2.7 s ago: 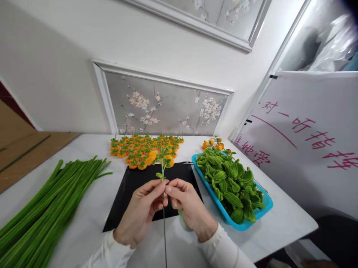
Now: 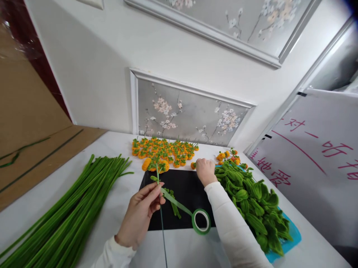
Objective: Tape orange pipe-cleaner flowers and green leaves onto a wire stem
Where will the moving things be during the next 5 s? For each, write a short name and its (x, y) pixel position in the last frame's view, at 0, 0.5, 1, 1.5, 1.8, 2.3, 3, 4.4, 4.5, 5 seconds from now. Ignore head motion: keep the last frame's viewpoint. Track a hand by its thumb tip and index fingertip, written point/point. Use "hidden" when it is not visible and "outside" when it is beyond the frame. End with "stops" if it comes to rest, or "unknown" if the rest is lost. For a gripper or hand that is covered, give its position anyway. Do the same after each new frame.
wire stem with orange flowers: (159, 185) (167, 189) (168, 191) (169, 193) (169, 193) (170, 194) stops
orange pipe-cleaner flower: (194, 165) (190, 175) (183, 171) (179, 174) (180, 174) (179, 175) (187, 169) (170, 174) stops
left hand: (163, 186)/(164, 183) (170, 192)/(172, 189) (170, 192)/(171, 192) (171, 193)/(172, 197) (169, 195)/(171, 201) (172, 198)/(172, 199) (172, 196)/(172, 194) (176, 197)/(176, 210) (175, 197)/(175, 210) (173, 197)/(172, 215)
right hand: (201, 163)/(199, 164) (181, 185)/(180, 187) (176, 183)/(176, 186) (172, 187)/(173, 191) (173, 186)/(174, 191) (172, 187)/(172, 190) (178, 180)/(179, 186) (172, 195)/(173, 198) (171, 195)/(173, 197) (173, 197)/(174, 200)

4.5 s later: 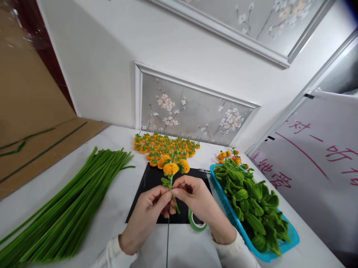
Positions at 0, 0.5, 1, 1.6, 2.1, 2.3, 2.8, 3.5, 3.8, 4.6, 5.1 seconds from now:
orange pipe-cleaner flower: (171, 169) (169, 168) (166, 168) (168, 167) (164, 167) (165, 166) (179, 166) (173, 172) (170, 170) (158, 163) (156, 163)
left hand: (175, 191)/(174, 204) (173, 191)/(172, 209) (174, 192)/(169, 207) (173, 193)/(170, 209) (172, 193)/(169, 209) (172, 191)/(170, 205) (174, 191)/(173, 201) (173, 194)/(168, 209) (171, 192)/(167, 206) (171, 198)/(171, 203) (173, 199)/(173, 206)
right hand: (172, 190)/(173, 192) (173, 191)/(174, 194) (173, 184)/(170, 190) (173, 189)/(171, 191) (172, 187)/(171, 193) (173, 181)/(173, 186) (173, 180)/(175, 189) (171, 194)/(167, 197) (168, 190)/(168, 196) (171, 193)/(169, 192) (169, 195)/(170, 199)

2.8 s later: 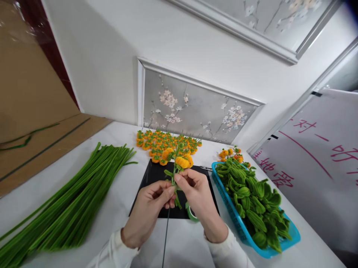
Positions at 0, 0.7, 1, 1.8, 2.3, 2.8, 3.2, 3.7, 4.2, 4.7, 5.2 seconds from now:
orange pipe-cleaner flower: (182, 162) (176, 167) (173, 165) (161, 158) (160, 159) (182, 160) (187, 159) (187, 155) (190, 150) (191, 153) (184, 156)
left hand: (176, 186)/(176, 197) (176, 189)/(171, 203) (173, 187)/(170, 200) (174, 193)/(174, 198) (176, 194)/(176, 201) (177, 189)/(175, 200) (181, 191)/(178, 197) (178, 189)/(177, 203) (182, 193)/(179, 201) (177, 190)/(175, 203) (179, 184)/(175, 181)
right hand: (175, 175)/(177, 184) (174, 189)/(169, 192) (171, 186)/(171, 191) (174, 188)/(172, 187) (172, 190)/(173, 194) (173, 182)/(173, 187) (177, 179)/(178, 186) (175, 180)/(177, 184) (176, 179)/(177, 190) (175, 182)/(176, 187) (173, 184)/(174, 187)

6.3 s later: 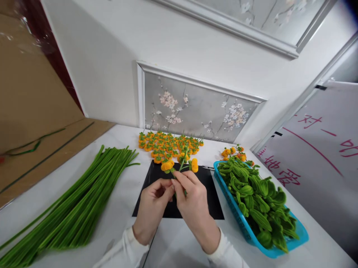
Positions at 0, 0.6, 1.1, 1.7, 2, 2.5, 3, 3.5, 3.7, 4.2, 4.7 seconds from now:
wire stem with orange flowers: (173, 182) (171, 180) (170, 178) (163, 174) (162, 172) (160, 173) (169, 178) (173, 181) (173, 178) (173, 176) (175, 178)
roll of green floral tape: (195, 209) (195, 209) (195, 209) (201, 201) (202, 198) (203, 216) (208, 208) (213, 201) stops
orange pipe-cleaner flower: (167, 166) (167, 154) (163, 154) (157, 148) (152, 149) (150, 148) (164, 154) (171, 156) (172, 154) (176, 153) (182, 154)
left hand: (177, 185)/(176, 188) (174, 181)/(172, 187) (174, 180)/(172, 186) (168, 176)/(166, 179) (167, 175)/(165, 178) (166, 174)/(163, 177) (173, 179)/(170, 190) (178, 183)/(175, 191) (176, 181)/(174, 187) (177, 180)/(173, 182) (175, 179)/(171, 176)
right hand: (176, 180)/(171, 172) (187, 175)/(182, 174) (179, 180)/(178, 186) (183, 195)/(179, 195) (195, 191)/(194, 187) (208, 207)/(197, 202) (191, 180)/(185, 178) (172, 184)/(175, 182) (173, 181)/(176, 186) (174, 177)/(176, 185) (176, 180)/(173, 183)

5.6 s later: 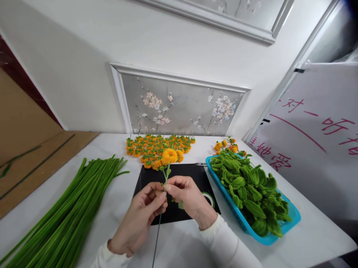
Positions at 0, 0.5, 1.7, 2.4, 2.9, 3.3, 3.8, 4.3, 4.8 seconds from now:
wire stem with orange flowers: (165, 186) (164, 189) (160, 186) (150, 183) (146, 181) (149, 183) (151, 185) (153, 187) (154, 187)
orange pipe-cleaner flower: (169, 156) (169, 153) (157, 164) (157, 155) (147, 153) (151, 156) (149, 156) (153, 157) (153, 158)
small green pipe-cleaner leaf: (161, 189) (161, 189) (161, 189) (161, 189) (162, 186) (161, 186) (167, 178) (153, 184) (154, 184)
left hand: (166, 192)/(163, 190) (167, 194)/(163, 194) (161, 187)/(160, 192) (154, 184)/(151, 193) (151, 182)/(149, 192) (154, 184)/(153, 191) (153, 188)/(152, 192) (155, 189)/(155, 194) (156, 190)/(157, 185)
right hand: (165, 186)/(165, 190) (166, 189)/(164, 192) (159, 189)/(160, 191) (188, 170)/(184, 170) (168, 181)/(163, 183) (169, 185)/(165, 189) (171, 177)/(166, 175) (165, 181)/(159, 181) (167, 180)/(157, 182)

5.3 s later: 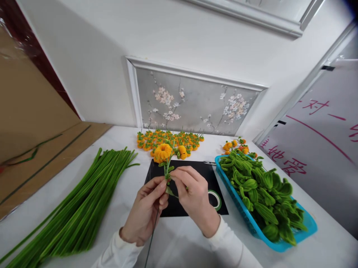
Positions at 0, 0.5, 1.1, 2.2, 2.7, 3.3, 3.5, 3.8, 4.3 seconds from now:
wire stem with orange flowers: (166, 179) (166, 180) (165, 180) (166, 179) (168, 180) (178, 170) (182, 169) (182, 168) (168, 166)
orange pipe-cleaner flower: (163, 153) (180, 155) (179, 155) (176, 154) (178, 155) (188, 149) (196, 149) (196, 149) (174, 146)
small green pipe-cleaner leaf: (169, 176) (168, 178) (170, 179) (172, 177) (174, 175) (191, 165) (193, 163) (195, 161) hidden
left hand: (168, 182)/(168, 180) (169, 183)/(168, 180) (169, 183)/(167, 184) (168, 182)/(169, 183) (170, 182)/(171, 184) (180, 174)/(180, 177) (185, 172)/(184, 174) (185, 171)/(184, 172) (172, 170)/(170, 169)
right hand: (178, 176)/(167, 177) (178, 179)/(170, 178) (176, 181)/(171, 174) (171, 185)/(168, 178) (172, 179)/(170, 179) (182, 171)/(178, 170) (188, 168)/(184, 167) (190, 166)/(187, 166) (187, 171)/(182, 172)

